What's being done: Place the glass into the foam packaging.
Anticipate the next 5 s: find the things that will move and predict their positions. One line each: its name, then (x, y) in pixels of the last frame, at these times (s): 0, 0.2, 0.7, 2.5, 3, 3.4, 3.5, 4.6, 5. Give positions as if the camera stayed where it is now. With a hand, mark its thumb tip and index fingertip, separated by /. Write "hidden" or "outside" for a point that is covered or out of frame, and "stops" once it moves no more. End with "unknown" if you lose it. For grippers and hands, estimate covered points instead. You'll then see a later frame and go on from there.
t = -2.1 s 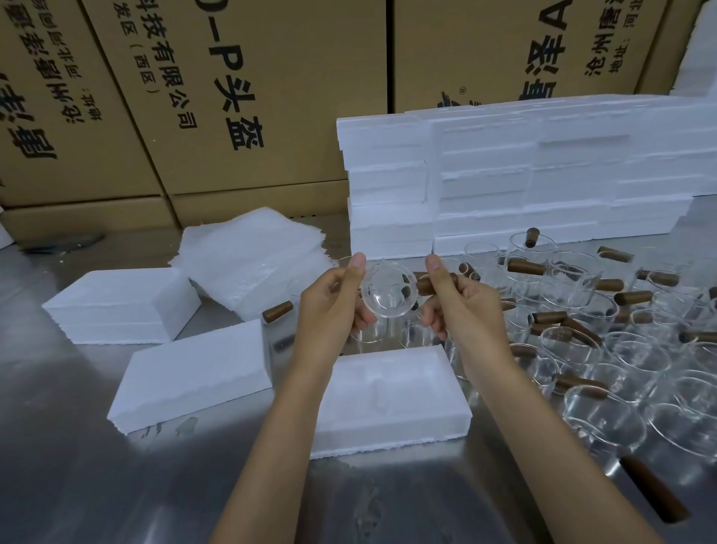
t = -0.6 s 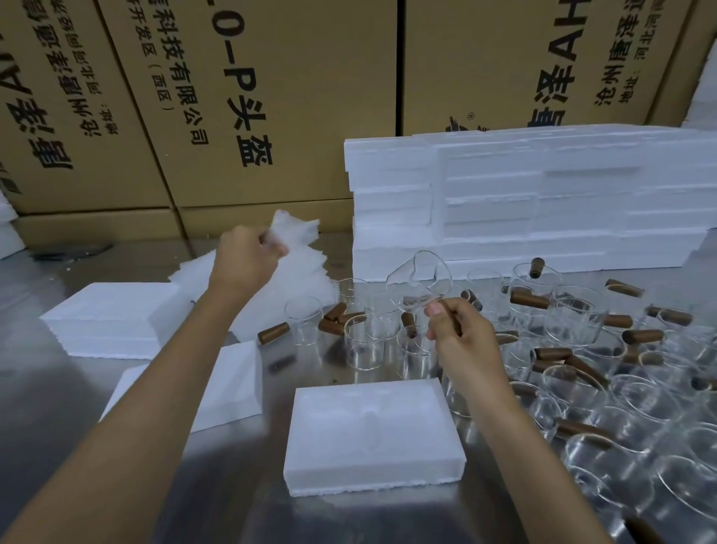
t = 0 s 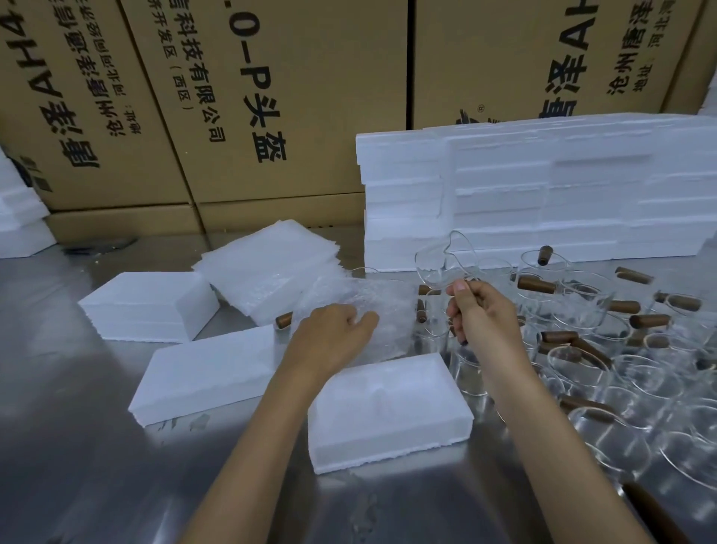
glass cup with wooden handle: (446, 264) (445, 262) (429, 261) hidden (377, 299) (373, 293) (360, 295) (433, 419) (423, 425)
bubble wrap bag: (361, 314) (363, 309) (375, 318) (470, 310) (429, 322) (424, 321) (400, 315) (496, 421) (470, 420)
left hand: (373, 307)/(346, 336) (397, 318)/(354, 333) (342, 314)/(356, 323) (418, 321)/(438, 329) (395, 266)/(385, 259) (401, 279)/(375, 264) (380, 272)/(346, 261) (460, 472)/(413, 402) (463, 475)/(424, 385)
right hand: (458, 282)/(445, 291) (459, 282)/(446, 291) (439, 280)/(425, 295) unknown

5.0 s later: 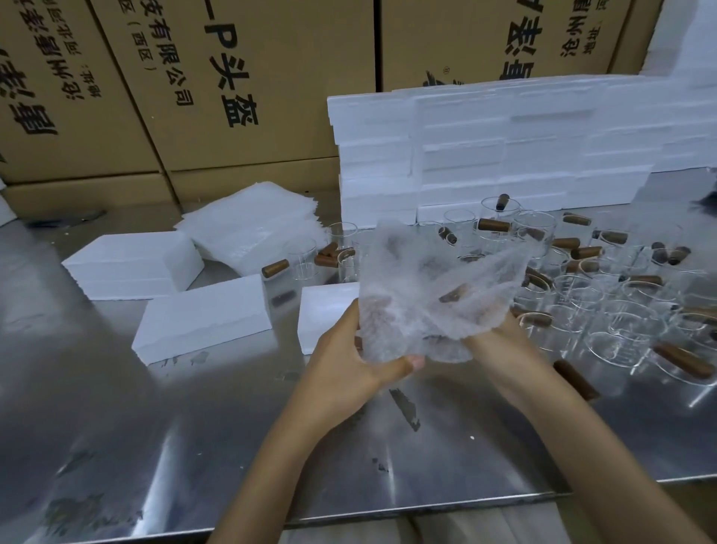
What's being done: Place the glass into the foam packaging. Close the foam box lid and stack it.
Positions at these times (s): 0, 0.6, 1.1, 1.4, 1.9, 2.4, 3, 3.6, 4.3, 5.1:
glass cup with wooden handle: (398, 328) (396, 358) (388, 357) (393, 359) (389, 358) (377, 335) (324, 289) (337, 295) (341, 294) hidden
bubble wrap bag: (431, 297) (420, 339) (388, 350) (400, 354) (389, 356) (380, 333) (327, 288) (340, 294) (347, 294) hidden
white foam box lid: (204, 319) (204, 319) (204, 319) (204, 319) (204, 319) (204, 319) (204, 319) (204, 319) (207, 316) (354, 273)
left hand: (429, 354)/(397, 293) (407, 343)/(382, 349) (394, 363)/(386, 309) (389, 347)/(383, 362) (383, 376)/(387, 373) (398, 366)/(372, 297) (332, 302)/(323, 258) (345, 303)/(329, 274) (220, 342)/(225, 284) (362, 305)/(371, 233)
right hand: (438, 321)/(443, 316) (425, 317)/(428, 304) (399, 333)/(424, 358) (426, 326)/(404, 335) (416, 343)/(395, 357) (413, 336)/(414, 326) (349, 285)/(351, 278) (362, 291)/(368, 281) (385, 269)/(378, 265) (447, 231)/(409, 230)

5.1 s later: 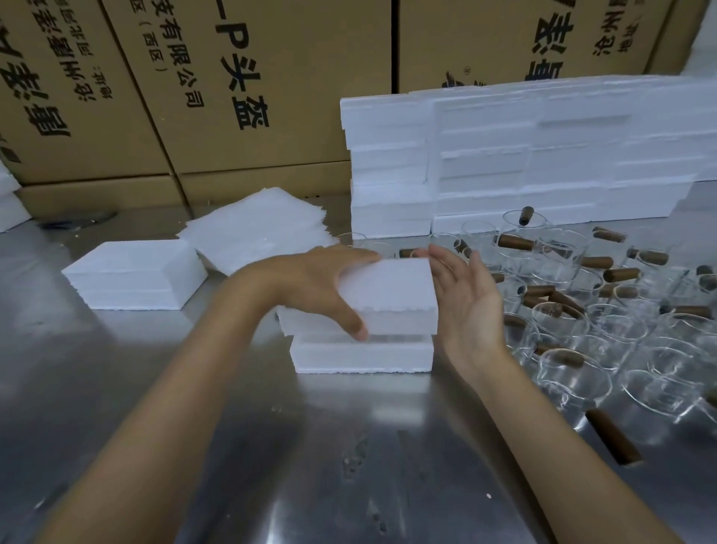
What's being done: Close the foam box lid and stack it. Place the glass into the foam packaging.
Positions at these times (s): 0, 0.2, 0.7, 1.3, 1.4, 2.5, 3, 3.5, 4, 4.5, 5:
white foam box base: (362, 350) (362, 350) (362, 350) (357, 352) (356, 354) (121, 346) (92, 331) (93, 308) (117, 306) stops
white foam box lid: (361, 296) (362, 304) (359, 309) (361, 304) (361, 306) (136, 314) (100, 299) (100, 279) (111, 276) stops
left hand: (368, 332)/(382, 250) (369, 338)/(383, 260) (365, 342)/(381, 264) (321, 297)/(322, 293) (319, 298)/(327, 296) (215, 303)/(176, 279) (166, 307)/(143, 274) (167, 273)/(142, 250) (320, 264)/(335, 253) (363, 218)/(360, 192) (369, 227)/(354, 188)
right hand: (465, 251)/(423, 247) (471, 250)/(427, 245) (445, 260)/(414, 253) (418, 312)/(412, 292) (416, 313)/(412, 295) (206, 340)/(203, 313) (226, 340)/(225, 313) (230, 337)/(228, 314) (330, 321)/(315, 317) (373, 310)/(356, 314) (424, 197)/(432, 197)

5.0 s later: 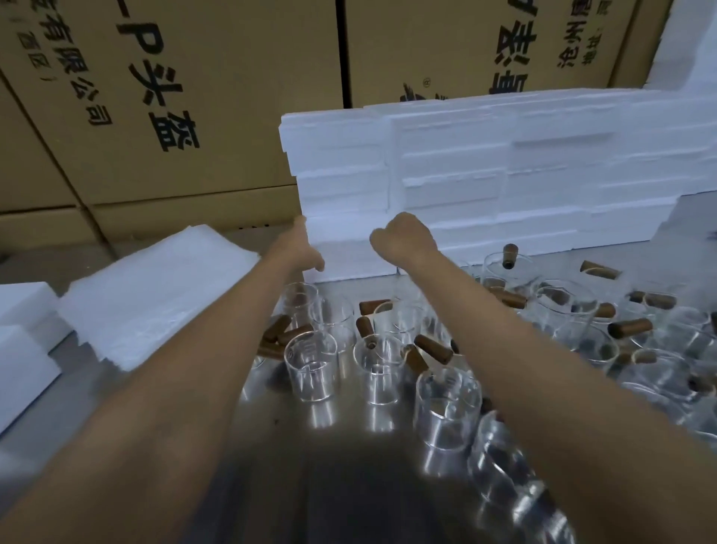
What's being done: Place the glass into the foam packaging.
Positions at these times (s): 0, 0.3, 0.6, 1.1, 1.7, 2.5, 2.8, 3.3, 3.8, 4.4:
white foam box base: (350, 264) (342, 263) (340, 264) (326, 249) (271, 427) outside outside (308, 536) (304, 527) (304, 527)
white foam box lid: (347, 233) (341, 233) (339, 233) (324, 203) (264, 342) (245, 421) (108, 444) (90, 463) (55, 487) (55, 487)
glass cup with wooden handle: (311, 366) (311, 366) (311, 366) (311, 366) (311, 366) (311, 366) (311, 366) (311, 366) (320, 350) (325, 316)
left hand: (322, 269)/(303, 221) (300, 261)/(302, 226) (307, 263)/(295, 221) (273, 233)/(263, 185) (195, 406)/(152, 299) (177, 493)/(137, 404) (51, 529)/(14, 458) outside (345, 369)/(293, 325) (292, 326)/(309, 282)
right hand: (385, 237)/(395, 240) (386, 255)/(393, 257) (382, 260)/(387, 257) (393, 233)/(398, 245) (370, 391)/(387, 375) (371, 479)/(372, 462) (344, 460)/(343, 409) (355, 476)/(359, 461) (369, 450)/(361, 413) (343, 298)/(301, 315)

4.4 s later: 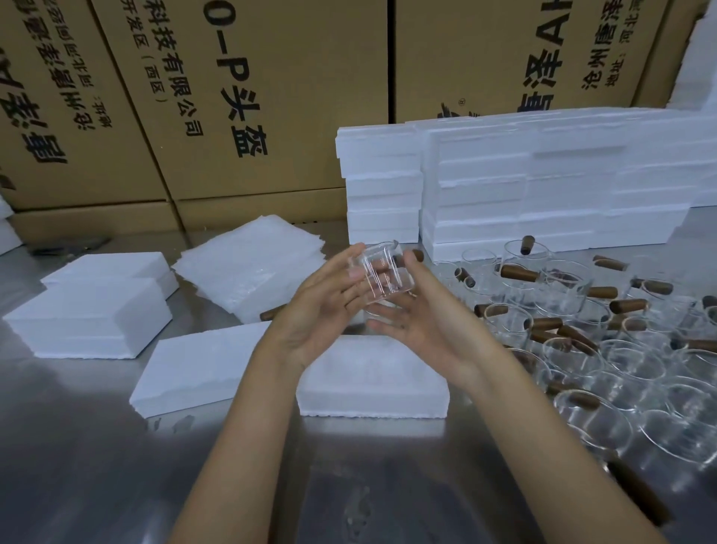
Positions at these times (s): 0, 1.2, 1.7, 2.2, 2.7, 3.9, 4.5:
glass cup with wooden handle: (384, 269) (388, 272) (405, 266) (383, 271) (390, 274) (397, 275) (380, 283)
left hand: (364, 271)/(371, 249) (404, 304)/(375, 239) (402, 297)/(345, 225) (382, 297)/(367, 246) (391, 297)/(370, 244) (404, 304)/(378, 254) (406, 294)/(361, 258)
right hand: (401, 251)/(370, 265) (411, 270)/(361, 287) (411, 281)/(396, 271) (372, 305)/(403, 261) (417, 265)/(404, 265) (437, 280)/(431, 271) (426, 280)/(412, 291)

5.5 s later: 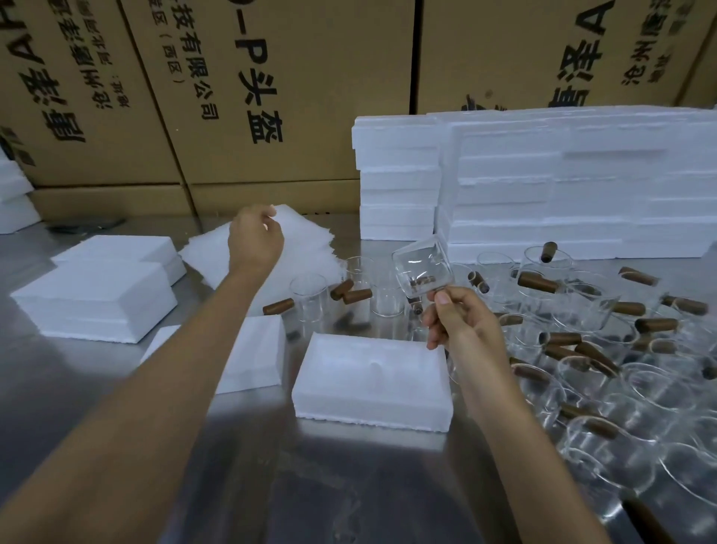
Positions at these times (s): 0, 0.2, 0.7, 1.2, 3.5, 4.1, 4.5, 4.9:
glass cup with wooden handle: (422, 267) (429, 264) (458, 247) (384, 311) (358, 309) (320, 308) (375, 311) (403, 422)
bubble wrap bag: (269, 238) (267, 239) (341, 250) (356, 306) (401, 342) (345, 290) (397, 308) (427, 412)
left hand: (266, 224)/(271, 215) (265, 237)/(271, 246) (313, 247)/(317, 252) (310, 281)/(315, 282) (383, 310)/(369, 278) (292, 250)/(330, 248) (365, 309)/(363, 282) (416, 465)/(404, 379)
right hand: (439, 296)/(428, 296) (445, 293)/(432, 294) (467, 282)/(442, 279) (404, 320)/(404, 333) (391, 356)/(388, 336) (318, 385)/(320, 365) (412, 301)/(404, 304) (440, 385)/(433, 366)

